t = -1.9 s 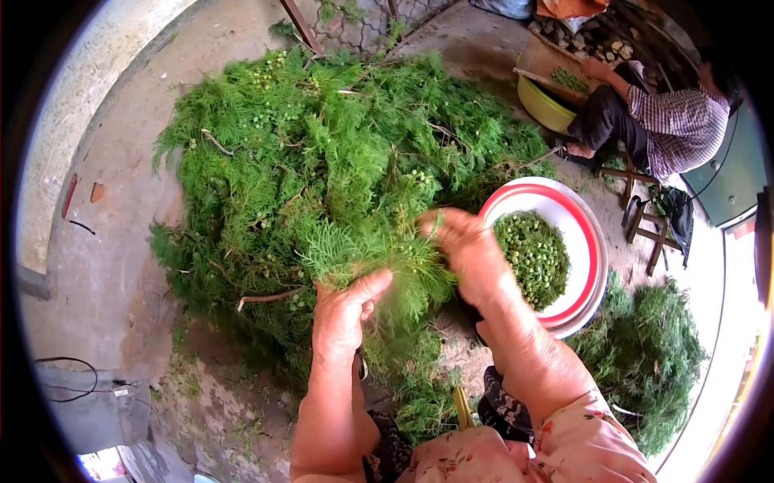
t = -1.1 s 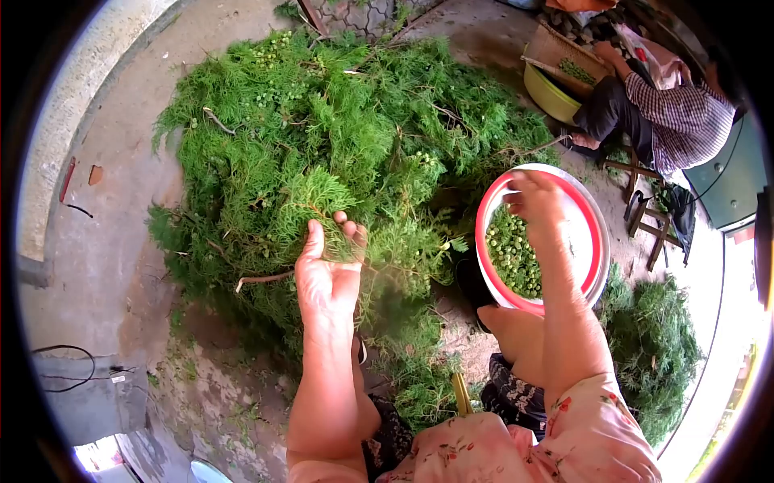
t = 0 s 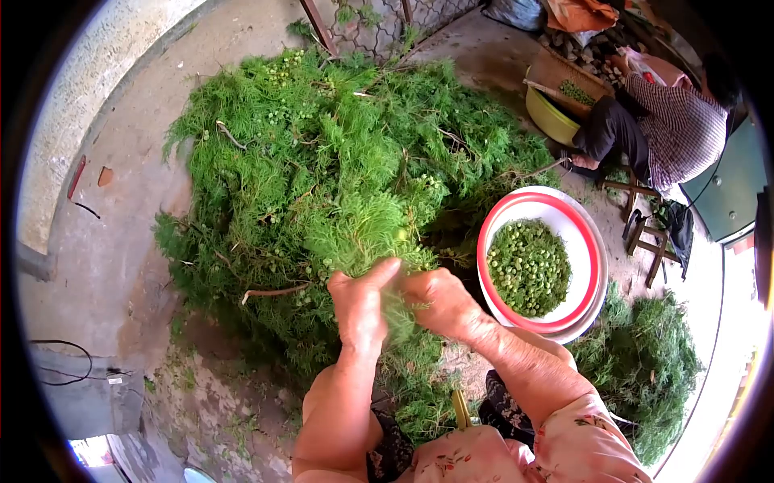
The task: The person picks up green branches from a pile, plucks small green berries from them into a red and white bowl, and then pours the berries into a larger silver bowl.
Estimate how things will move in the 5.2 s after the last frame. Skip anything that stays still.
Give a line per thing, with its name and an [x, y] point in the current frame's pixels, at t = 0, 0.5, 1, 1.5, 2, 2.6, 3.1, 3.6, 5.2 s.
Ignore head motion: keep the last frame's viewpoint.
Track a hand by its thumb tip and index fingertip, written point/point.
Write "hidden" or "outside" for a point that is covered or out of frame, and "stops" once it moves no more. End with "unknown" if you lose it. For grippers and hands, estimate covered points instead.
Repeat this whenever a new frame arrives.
leafy green cypress sprig: [365, 239] [396, 232] [338, 226] [335, 248] [336, 269] [390, 315] hidden hidden hidden
left hand: [394, 260]/[379, 248] [416, 272]/[409, 263] [355, 247]/[358, 249] [334, 247]/[339, 250] [316, 250]/[321, 263] [290, 263]/[297, 275] [233, 304]/[239, 306] [327, 441]/[331, 437] unknown
right hand: [408, 299]/[410, 297] [420, 250]/[421, 249] [533, 210]/[537, 189] [401, 306]/[388, 272] [384, 329]/[376, 314] [460, 335]/[458, 318] [679, 386]/[684, 385] [589, 356]/[591, 346] unknown

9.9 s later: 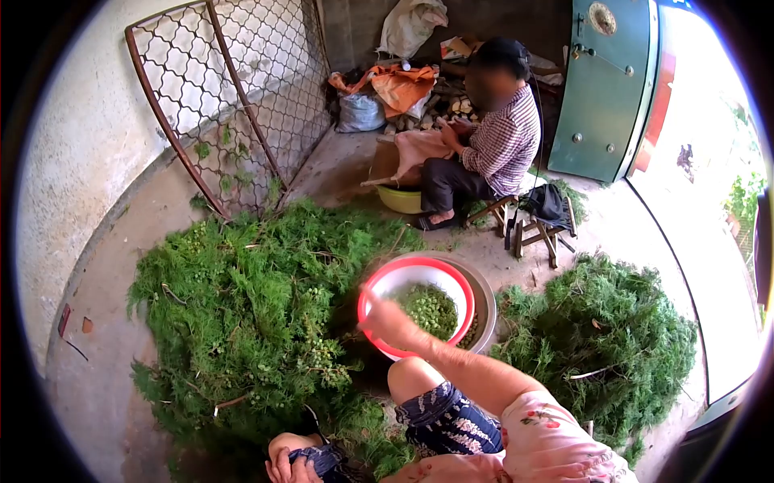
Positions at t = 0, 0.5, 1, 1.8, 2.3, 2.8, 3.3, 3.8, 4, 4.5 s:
right hand: [363, 315]/[365, 282] [435, 207]/[448, 173] [373, 278]/[374, 249] [338, 356]/[338, 333] [346, 346]/[352, 322] [342, 351]/[346, 329] [339, 353]/[342, 333] [336, 354]/[339, 335] [336, 354]/[338, 336] [342, 349]/[341, 336]

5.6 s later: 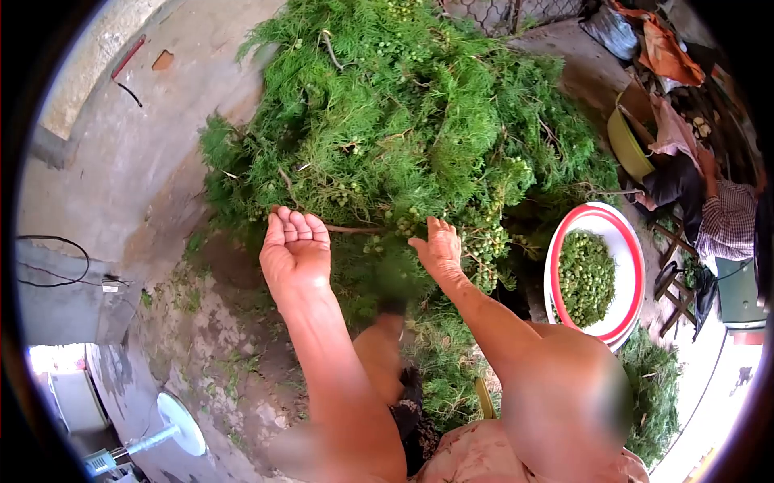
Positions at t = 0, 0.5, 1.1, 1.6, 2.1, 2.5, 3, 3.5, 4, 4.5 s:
small cypress sprig with berry cluster: [417, 220] [419, 206] [479, 165] [518, 185] [516, 184] [550, 211] [557, 213] [548, 219] hidden hidden
left hand: [271, 214]/[278, 210] [260, 214]/[266, 211] [366, 182]/[366, 175] [491, 209]/[487, 198] [501, 212]/[498, 208] [544, 227]/[533, 235] [553, 218]/[547, 240] [533, 228]/[534, 226] [522, 365]/[520, 357] [527, 325]/[517, 316]
right hand: [413, 243]/[430, 221] [433, 219]/[439, 211] [491, 178]/[483, 159] [535, 197]/[528, 177] [551, 203]/[556, 178] [562, 200]/[551, 200] [564, 220]/[549, 216] [614, 217]/[611, 204] [555, 246]/[552, 241] [517, 292]/[513, 291]

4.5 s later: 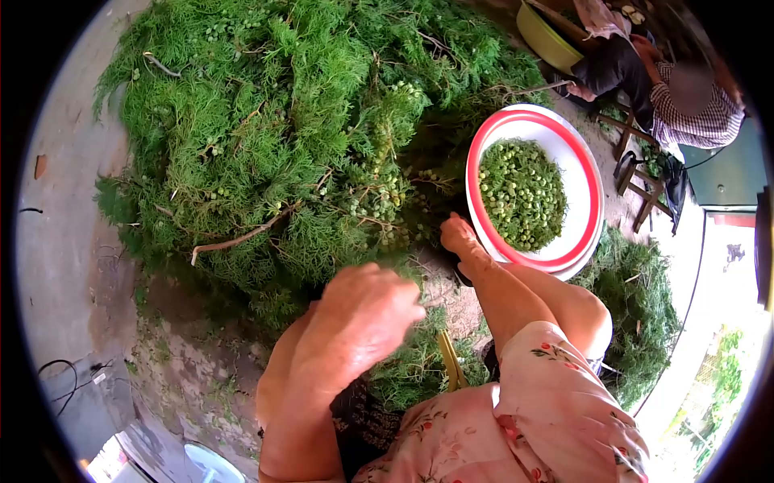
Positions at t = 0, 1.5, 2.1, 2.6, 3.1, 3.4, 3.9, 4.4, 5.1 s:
forked cypress branch with berries: hidden [292, 149] [344, 161] [365, 192] [374, 200] [355, 187] [325, 175] [310, 175] [330, 191]
left hand: [420, 312]/[404, 302] [314, 188]/[320, 170] [363, 205]/[369, 193] [386, 233]/[384, 221] [396, 242]/[401, 224] [365, 236]/[364, 217] [378, 214]/[362, 206] [344, 219]/[332, 201] [377, 231]/[369, 218]
right hand: [446, 232]/[443, 230] [346, 254]/[338, 223] [409, 159]/[393, 121] [394, 209]/[384, 159] [406, 141]/[399, 141] [519, 71]/[516, 76] [380, 215]/[380, 173] [469, 107]/[463, 123] [399, 151]/[398, 151]

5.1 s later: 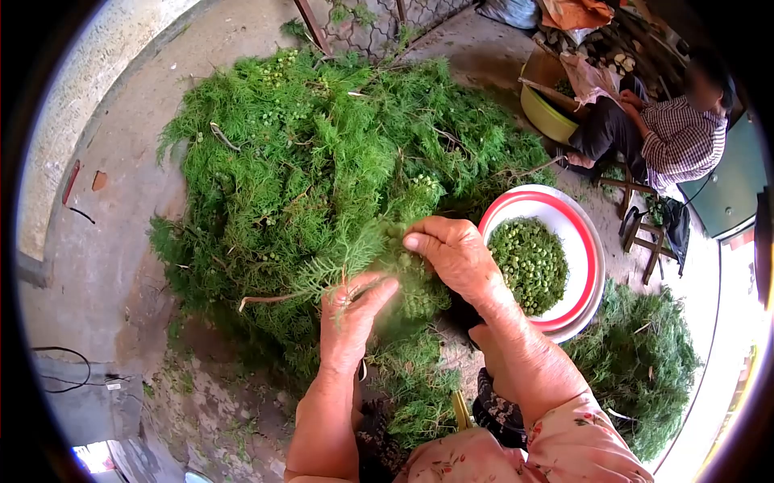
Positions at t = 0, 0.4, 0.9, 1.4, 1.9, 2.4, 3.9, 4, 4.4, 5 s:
forked cypress branch with berries: [365, 260] [360, 252] [372, 248] [352, 252] [357, 249] [361, 254] [423, 286] [398, 281] [373, 257] [389, 254]
left hand: [392, 285]/[388, 278] [377, 276]/[371, 275] [395, 281]/[393, 275] [375, 275]/[370, 277] [385, 276]/[379, 280] [374, 270]/[372, 270] [439, 306]/[433, 309] [411, 299]/[404, 309] [378, 273]/[380, 274] [364, 269]/[374, 269]
right hand: [405, 238]/[406, 237] [454, 196]/[442, 203] [424, 224]/[420, 234] [466, 198]/[461, 203] [408, 240]/[408, 246] [537, 204]/[546, 199] [471, 217]/[483, 228] [521, 203]/[525, 217] [582, 233]/[583, 225] [519, 220]/[511, 219]

